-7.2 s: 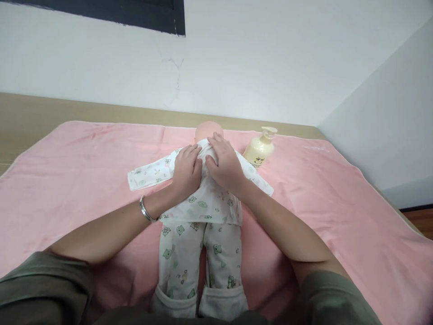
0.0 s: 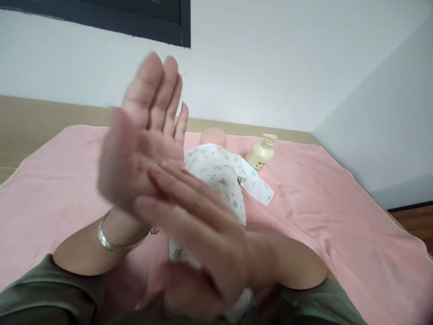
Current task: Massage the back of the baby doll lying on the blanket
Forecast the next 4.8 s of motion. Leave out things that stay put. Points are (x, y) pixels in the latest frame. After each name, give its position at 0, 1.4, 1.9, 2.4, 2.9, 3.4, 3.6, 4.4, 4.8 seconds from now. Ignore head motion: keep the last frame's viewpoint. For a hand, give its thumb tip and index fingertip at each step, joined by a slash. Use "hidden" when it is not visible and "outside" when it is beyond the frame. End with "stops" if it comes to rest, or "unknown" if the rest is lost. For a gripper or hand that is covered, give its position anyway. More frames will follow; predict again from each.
left hand: (155, 114)/(177, 76) (201, 164)/(205, 151) (201, 164)/(206, 153) (201, 164)/(206, 153) (202, 161)/(203, 149) (205, 163)/(205, 150) (205, 164)/(199, 147) (207, 159)/(206, 155) (211, 169)/(210, 156)
right hand: (176, 230)/(158, 191) (216, 159)/(218, 145) (211, 161)/(211, 147) (207, 167)/(207, 150) (207, 176)/(203, 158) (213, 159)/(219, 145) (214, 158)/(223, 145) (212, 166)/(219, 154) (218, 157)/(219, 151)

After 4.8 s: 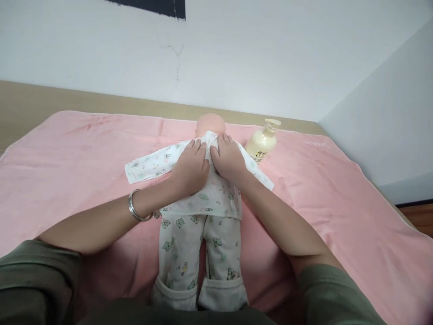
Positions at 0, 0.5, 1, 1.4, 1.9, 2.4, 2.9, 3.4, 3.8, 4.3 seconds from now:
left hand: (205, 157)/(206, 145) (205, 156)/(206, 144) (199, 147)/(202, 146) (202, 152)/(203, 141) (200, 148)/(202, 138) unknown
right hand: (214, 145)/(216, 139) (213, 146)/(216, 139) (208, 155)/(212, 141) (214, 148)/(218, 139) (213, 148)/(217, 139) (208, 154)/(210, 150) (208, 152)/(215, 139) (211, 147)/(217, 137) (211, 148)/(215, 139) (206, 156)/(206, 144)

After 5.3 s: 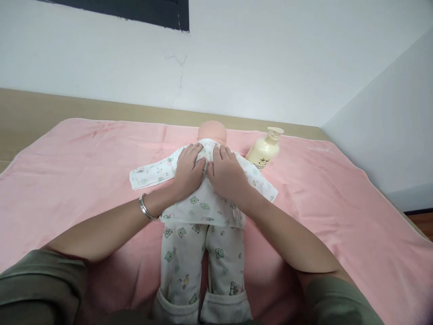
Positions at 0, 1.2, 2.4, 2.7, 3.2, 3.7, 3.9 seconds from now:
left hand: (202, 157)/(204, 146) (200, 155)/(206, 149) (202, 157)/(205, 147) (198, 150)/(203, 144) (242, 105)/(260, 113) (234, 115)/(244, 126) (211, 119)/(225, 124)
right hand: (211, 161)/(214, 149) (212, 156)/(210, 142) (208, 159)/(205, 146) (209, 177)/(204, 158) (272, 118)/(278, 94) (262, 124)/(260, 133) (262, 126)/(258, 135)

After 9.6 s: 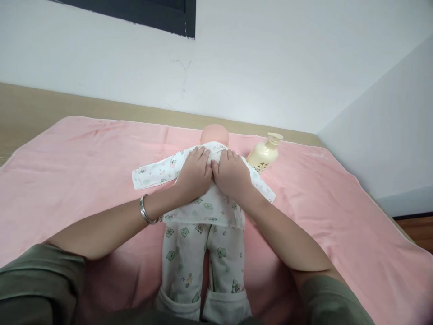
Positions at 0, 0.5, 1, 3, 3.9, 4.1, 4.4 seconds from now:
left hand: (208, 161)/(211, 152) (212, 165)/(214, 163) (211, 161)/(213, 161) (204, 153)/(207, 155) (204, 157)/(207, 148) stops
right hand: (214, 160)/(222, 154) (217, 156)/(219, 152) (216, 156)/(218, 151) (208, 172)/(212, 155) (208, 171)/(210, 152) (222, 158)/(219, 135) (210, 164)/(205, 152)

